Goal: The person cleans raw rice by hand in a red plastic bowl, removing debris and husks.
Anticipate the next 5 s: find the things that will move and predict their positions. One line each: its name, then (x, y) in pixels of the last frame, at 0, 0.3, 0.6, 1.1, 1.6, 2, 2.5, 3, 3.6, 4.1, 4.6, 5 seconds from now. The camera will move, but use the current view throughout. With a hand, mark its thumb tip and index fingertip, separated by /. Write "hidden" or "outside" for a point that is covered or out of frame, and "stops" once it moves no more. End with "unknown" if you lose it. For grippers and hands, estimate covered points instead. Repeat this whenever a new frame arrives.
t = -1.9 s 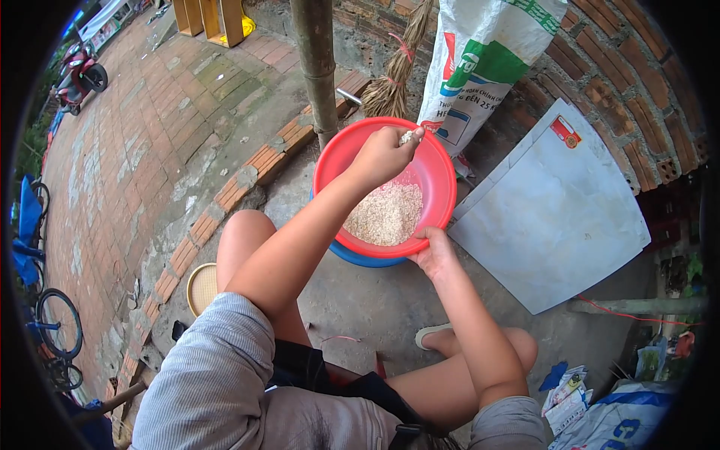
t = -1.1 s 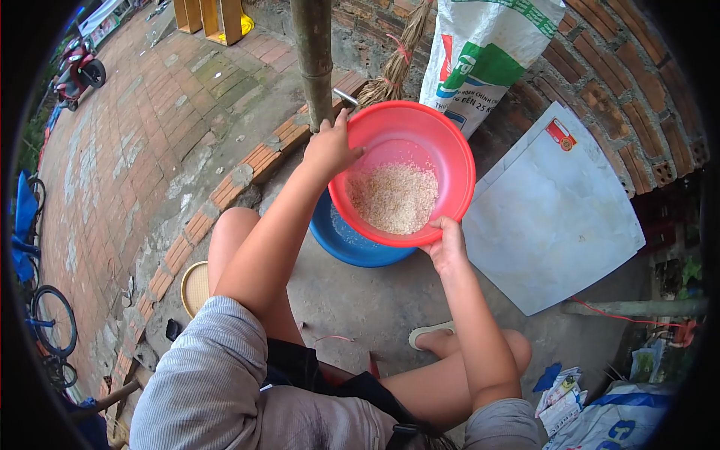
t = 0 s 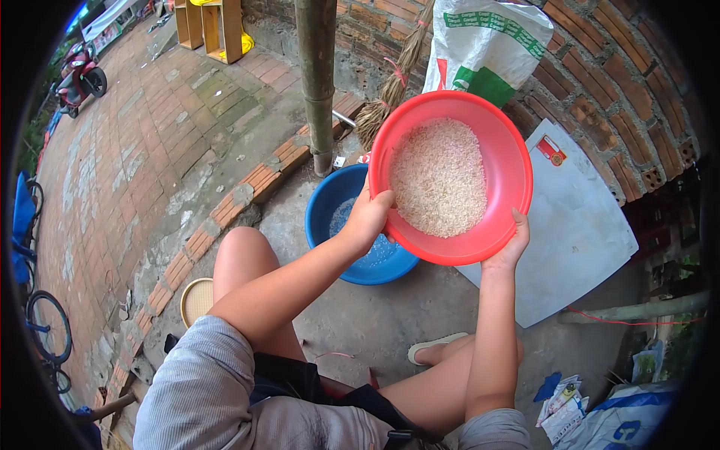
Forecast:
red plastic bowl of rice: (450, 178) (437, 179) (429, 185) (433, 179) (441, 186) (448, 183) (459, 168) (438, 183) (431, 173) (417, 181) (406, 202) (441, 220)
left hand: (392, 196)/(391, 179) (377, 191)/(379, 177) (375, 195)/(376, 179) (372, 188)/(375, 165) (380, 192)/(381, 169) (383, 194)/(384, 166) (386, 192)/(390, 170) (381, 192)/(382, 180) (378, 183)/(373, 149) (382, 177)/(374, 139) (368, 166)/(360, 167) (386, 211)/(385, 212)
right hand: (515, 206)/(503, 190) (499, 209)/(488, 191) (489, 208)/(477, 193) (493, 210)/(480, 190) (501, 221)/(487, 198) (507, 225)/(491, 201) (526, 208)/(523, 195) (497, 204)/(497, 195) (482, 203)/(479, 195) (432, 221)/(417, 217) (433, 243)/(426, 244) (476, 232)/(488, 235)

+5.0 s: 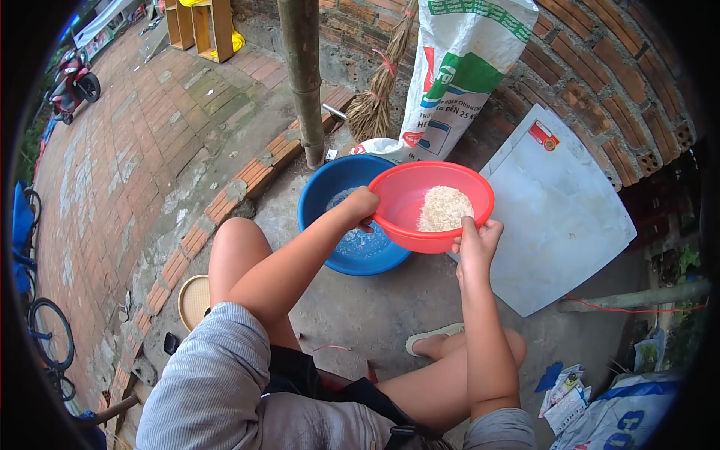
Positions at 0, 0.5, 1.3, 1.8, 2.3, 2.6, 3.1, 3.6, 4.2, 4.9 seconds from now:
red plastic bowl of rice: (431, 206) (438, 158) (396, 137) (370, 166) (410, 179) (419, 151) (412, 130) (399, 144) (403, 135) (414, 178)
left hand: (376, 199)/(375, 200) (381, 177)/(377, 165) (353, 143)/(336, 103) (333, 146)/(323, 143) (352, 186)/(356, 202) (359, 171)/(362, 154) (351, 158)/(335, 115) (350, 162)/(336, 126) (346, 159)/(334, 125) (348, 165)/(351, 141)
right hand: (466, 216)/(479, 219) (476, 202)/(493, 191) (426, 190)/(428, 190) (409, 203)/(402, 208) (454, 192)/(466, 190) (460, 190)/(476, 183) (454, 190)/(470, 182) (441, 192)/(452, 183) (444, 190)/(453, 183) (502, 176)/(489, 188)

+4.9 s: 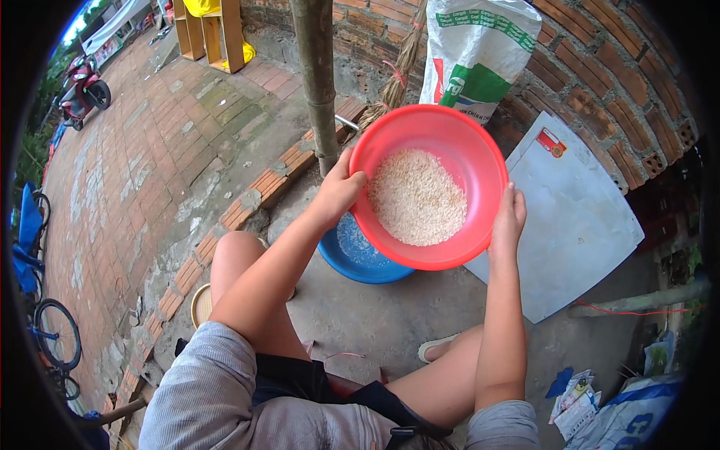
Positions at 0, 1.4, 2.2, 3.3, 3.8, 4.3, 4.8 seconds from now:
red plastic bowl of rice: (429, 187) (417, 189) (429, 192) (437, 192) (442, 181) (420, 190) (413, 172)
left hand: (365, 175)/(368, 152) (362, 172)/(371, 150) (374, 167)/(382, 153) (380, 167)/(389, 155) (378, 164)/(385, 143) (361, 167)/(370, 156) (344, 164)/(350, 138)
right hand: (512, 184)/(499, 195) (495, 195)/(483, 204) (504, 198)/(496, 210) (513, 207)/(503, 212) (528, 201)/(515, 206) (504, 192)/(491, 200) (506, 185)/(492, 188)

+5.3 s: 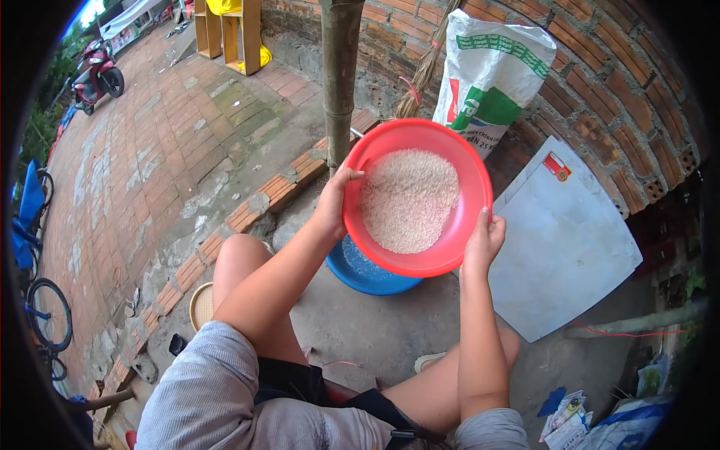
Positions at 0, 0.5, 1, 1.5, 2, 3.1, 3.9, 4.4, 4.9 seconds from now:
red plastic bowl of rice: (416, 198) (423, 200) (449, 201) (463, 217) (457, 223) (455, 219) (466, 204) (464, 200) (446, 219)
left hand: (359, 171)/(370, 162) (369, 175)/(376, 159) (387, 178)/(393, 158) (414, 181)/(422, 177) (412, 188)/(419, 183) (405, 191)/(408, 173) (406, 185)/(410, 163) (399, 184)/(405, 162) (395, 189)/(402, 177)
right hand: (487, 209)/(481, 216) (489, 216)/(486, 224) (515, 217)/(512, 225) (526, 232)/(519, 238) (522, 229)/(513, 237) (523, 230)/(514, 236) (539, 225)/(528, 216) (536, 226)/(526, 215) (516, 229)/(505, 222)

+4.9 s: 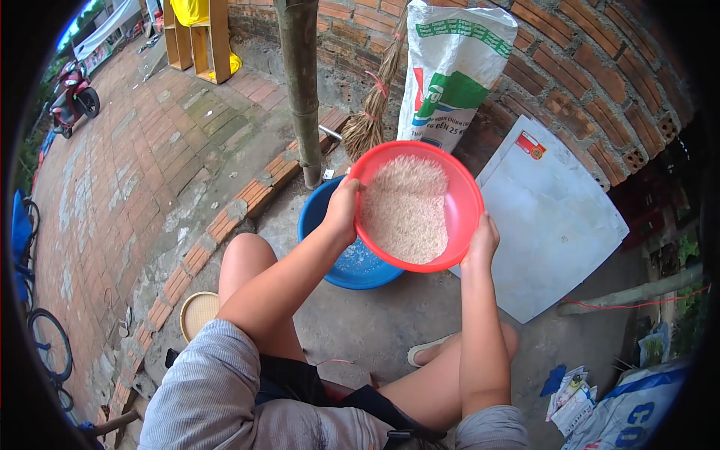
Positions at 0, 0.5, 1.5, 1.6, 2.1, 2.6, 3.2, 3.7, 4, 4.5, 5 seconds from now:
red plastic bowl of rice: (416, 206) (423, 207) (408, 199) (411, 194) (419, 190) (420, 198) (412, 196) (412, 185) (410, 188) (413, 188) (413, 201)
left hand: (361, 180)/(369, 168) (368, 187)/(372, 168) (354, 185)/(359, 165) (351, 185)/(356, 161) (361, 186)/(363, 156) (364, 189)/(367, 165) (357, 182)/(362, 162) (351, 183)/(352, 155) (352, 185)/(354, 156) (356, 186)/(357, 155) (358, 194)/(359, 165)

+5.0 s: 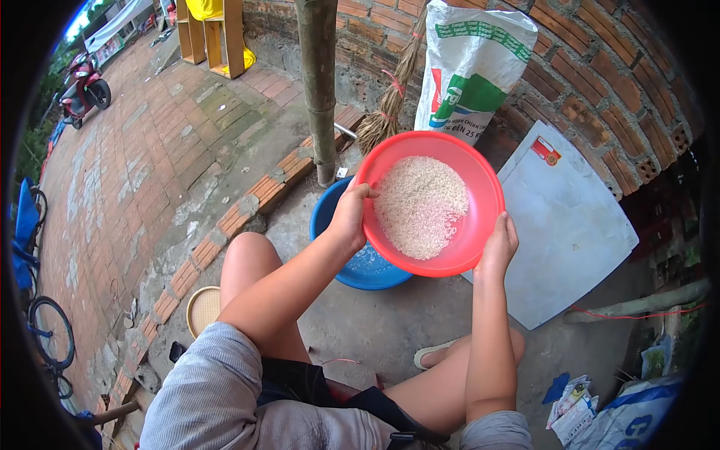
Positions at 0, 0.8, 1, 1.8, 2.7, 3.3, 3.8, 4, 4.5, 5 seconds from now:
red plastic bowl of rice: (431, 204) (432, 185) (423, 205) (434, 190) (428, 202) (430, 197) (421, 201) (424, 195) (429, 202) (438, 194)
left hand: (376, 194)/(377, 165) (368, 185)/(371, 149) (370, 192)/(372, 164) (373, 189)/(373, 152) (376, 195)/(374, 161) (373, 194)/(373, 162) (367, 196)/(366, 163) (368, 192)/(368, 157) (373, 194)/(374, 162) (377, 193)/(377, 157)
right hand: (504, 213)/(490, 205) (509, 211)/(496, 198) (493, 217)/(484, 205) (513, 213)/(510, 195) (500, 214)/(493, 202) (505, 211)/(497, 198) (496, 211)/(487, 198) (501, 209)/(493, 195) (503, 213)/(496, 199) (512, 214)/(504, 199)

